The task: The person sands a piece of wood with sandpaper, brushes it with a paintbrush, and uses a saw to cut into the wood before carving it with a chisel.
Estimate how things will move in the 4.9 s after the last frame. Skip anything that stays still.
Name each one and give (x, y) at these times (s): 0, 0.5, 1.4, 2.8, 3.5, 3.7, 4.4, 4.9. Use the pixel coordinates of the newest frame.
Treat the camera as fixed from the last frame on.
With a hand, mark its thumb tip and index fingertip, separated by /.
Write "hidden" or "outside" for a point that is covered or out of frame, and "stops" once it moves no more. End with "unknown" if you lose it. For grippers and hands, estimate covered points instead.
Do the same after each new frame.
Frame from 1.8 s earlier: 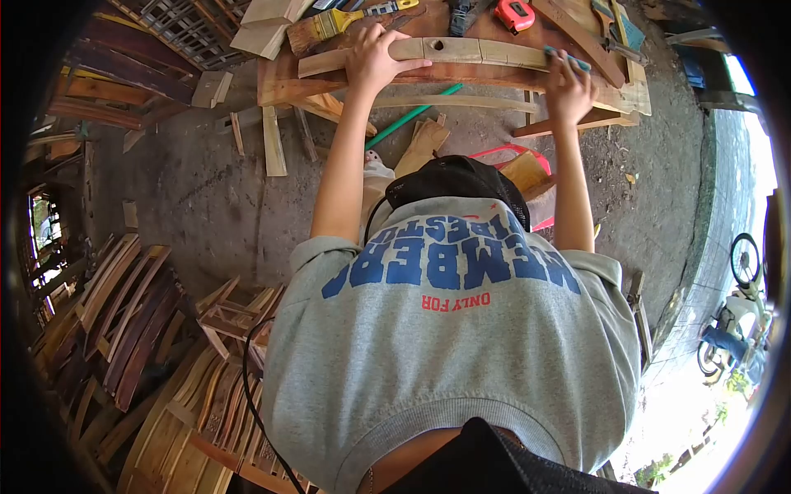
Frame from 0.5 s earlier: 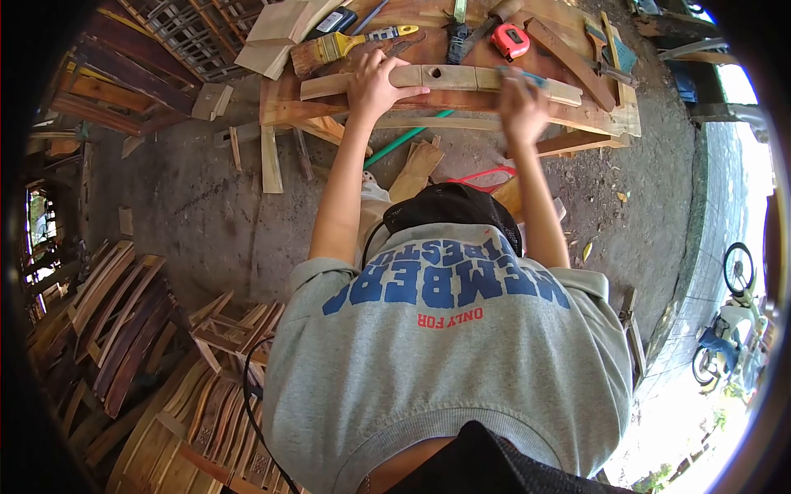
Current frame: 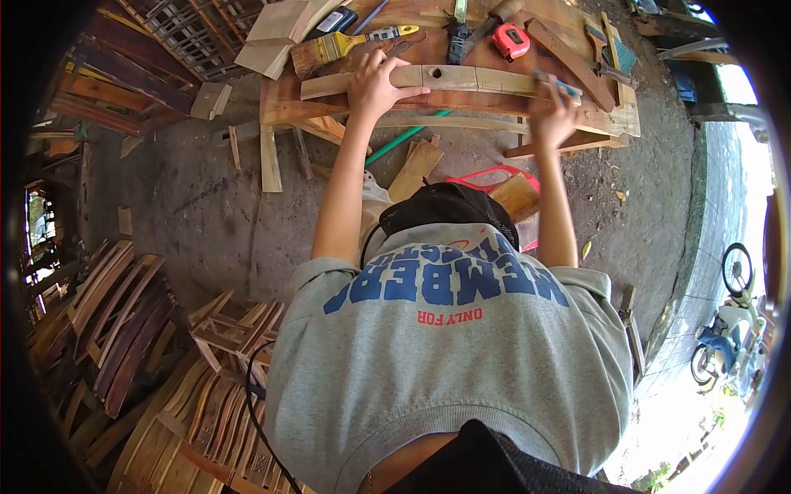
blue sandpaper: (559, 85) (529, 79) (435, 74) (576, 95) (518, 81) (484, 77) (526, 82) (478, 71)
right hand: (538, 84)/(547, 78) (516, 84)/(513, 76) (420, 90)/(419, 75) (555, 96)/(563, 84) (509, 90)/(507, 80) (480, 87)/(480, 77) (516, 92)/(519, 92) (468, 86)/(471, 82)

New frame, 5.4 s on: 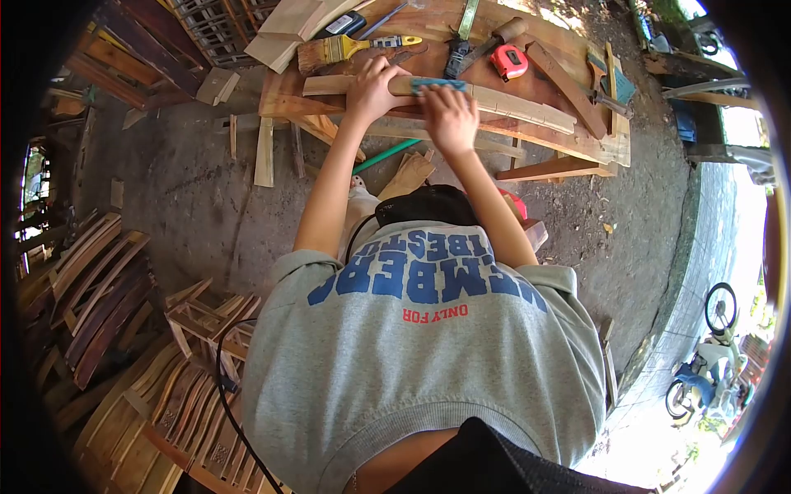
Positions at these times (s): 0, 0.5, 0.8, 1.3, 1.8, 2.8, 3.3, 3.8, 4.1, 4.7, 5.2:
blue sandpaper: (439, 84) (501, 91) (465, 86) (348, 82) (386, 88) (433, 88) (361, 85) (318, 83) (438, 90) stops
left hand: (421, 102)/(402, 75) (423, 105)/(403, 76) (454, 108)/(459, 68) (349, 89)/(354, 80) (385, 99)/(392, 85) (439, 99)/(444, 96) (366, 95)/(378, 91) (328, 81)/(325, 87) (439, 101)/(439, 95) (459, 97)/(452, 90) (452, 95)/(444, 85)
right hand: (423, 96)/(429, 92) (484, 102)/(489, 96) (448, 101)/(451, 86) (499, 100)/(503, 93) (485, 105)/(497, 85) stops

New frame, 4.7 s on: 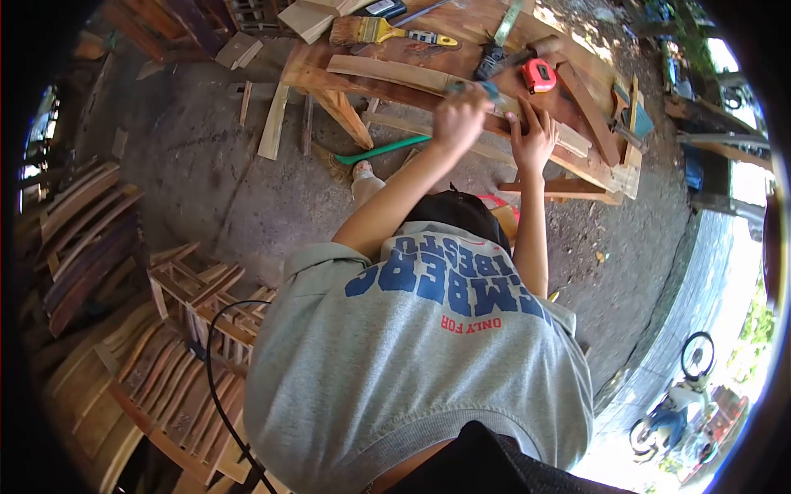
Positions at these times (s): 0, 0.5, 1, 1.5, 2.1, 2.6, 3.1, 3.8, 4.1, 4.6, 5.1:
blue sandpaper: (475, 90) (472, 88) (415, 68) (368, 65) (394, 65) (344, 57) (377, 68) (387, 60) (467, 83) (403, 66) (353, 58)
left hand: (485, 100)/(479, 91) (478, 97)/(473, 86) (413, 83)/(421, 81) (371, 74)/(374, 73) (396, 78)/(402, 77) (339, 66)/(341, 65) (372, 79)/(378, 76) (395, 72)/(394, 65) (472, 94)/(479, 88) (410, 78)/(414, 72) (357, 70)/(367, 61)

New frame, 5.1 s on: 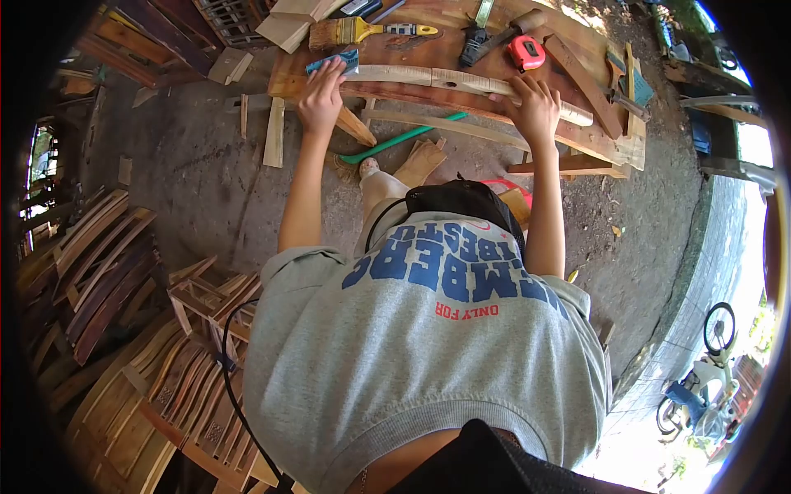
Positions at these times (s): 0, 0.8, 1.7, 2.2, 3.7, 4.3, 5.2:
blue sandpaper: (334, 62) (455, 73) (446, 70) (459, 75) (447, 77) (422, 68) (422, 59)
left hand: (339, 73)/(347, 63) (457, 84)/(466, 77) (446, 78)/(456, 75) (458, 84)/(469, 80) (444, 87)/(456, 81) (420, 79)/(431, 73) (424, 71)/(430, 65)

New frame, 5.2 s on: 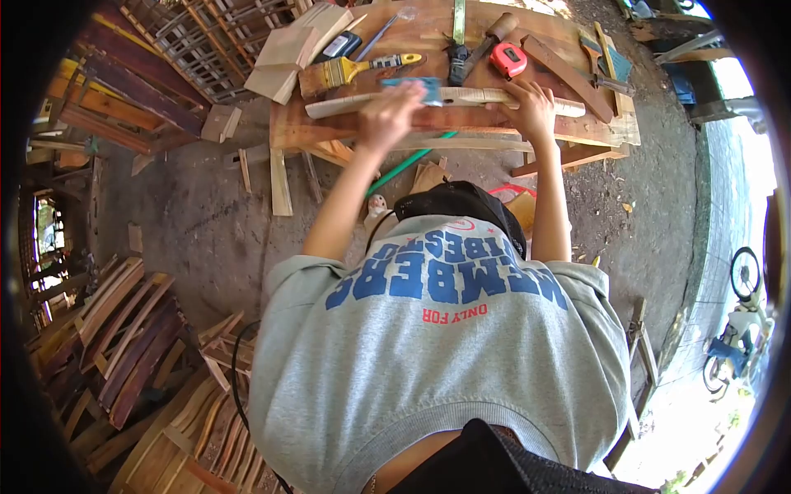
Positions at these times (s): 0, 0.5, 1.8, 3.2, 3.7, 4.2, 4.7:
blue sandpaper: (414, 89) (459, 90) (568, 103) (494, 92) (483, 111) (472, 118) (459, 117)
curved wooden slat with a hole: (451, 95) (448, 96) (444, 99) (445, 98) (449, 114) stops
left hand: (418, 100)/(423, 93) (461, 102)/(466, 94) (421, 103)/(409, 92) (419, 105)/(409, 91) (410, 125)/(410, 105) stops
right hand: (493, 104)/(505, 88) (490, 102)/(501, 81) (557, 111)/(555, 96) (492, 103)/(485, 92) (487, 119)/(483, 109) (461, 135)/(468, 114) (445, 136)/(452, 115)

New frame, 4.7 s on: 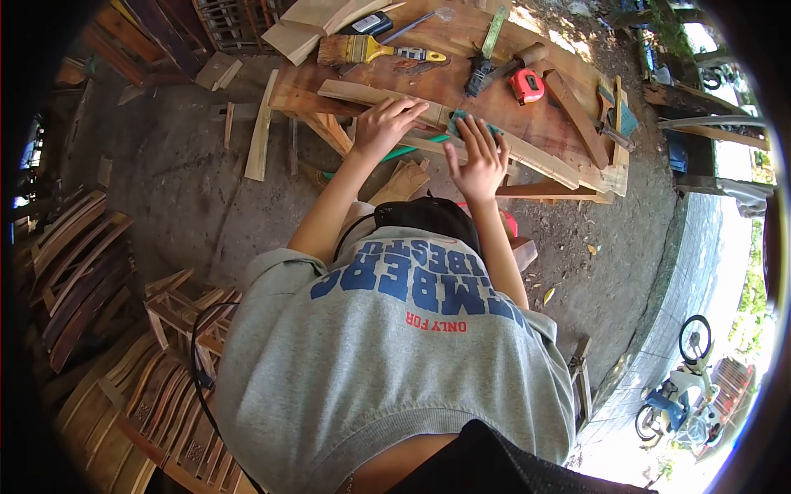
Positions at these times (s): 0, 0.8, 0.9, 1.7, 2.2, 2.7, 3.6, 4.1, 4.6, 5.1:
blue sandpaper: (468, 126) (551, 155) (551, 156) (446, 121) (455, 122) (498, 125) (552, 145) (489, 124) (459, 119) (471, 120)
right hand: (449, 141)/(462, 122) (531, 163)/(548, 148) (527, 164)/(544, 149) (432, 140)/(440, 116) (439, 142)/(446, 120) (478, 140)/(488, 120) (539, 152)/(543, 138) (482, 139)/(481, 123) (451, 132)/(447, 122) (463, 131)/(463, 123)

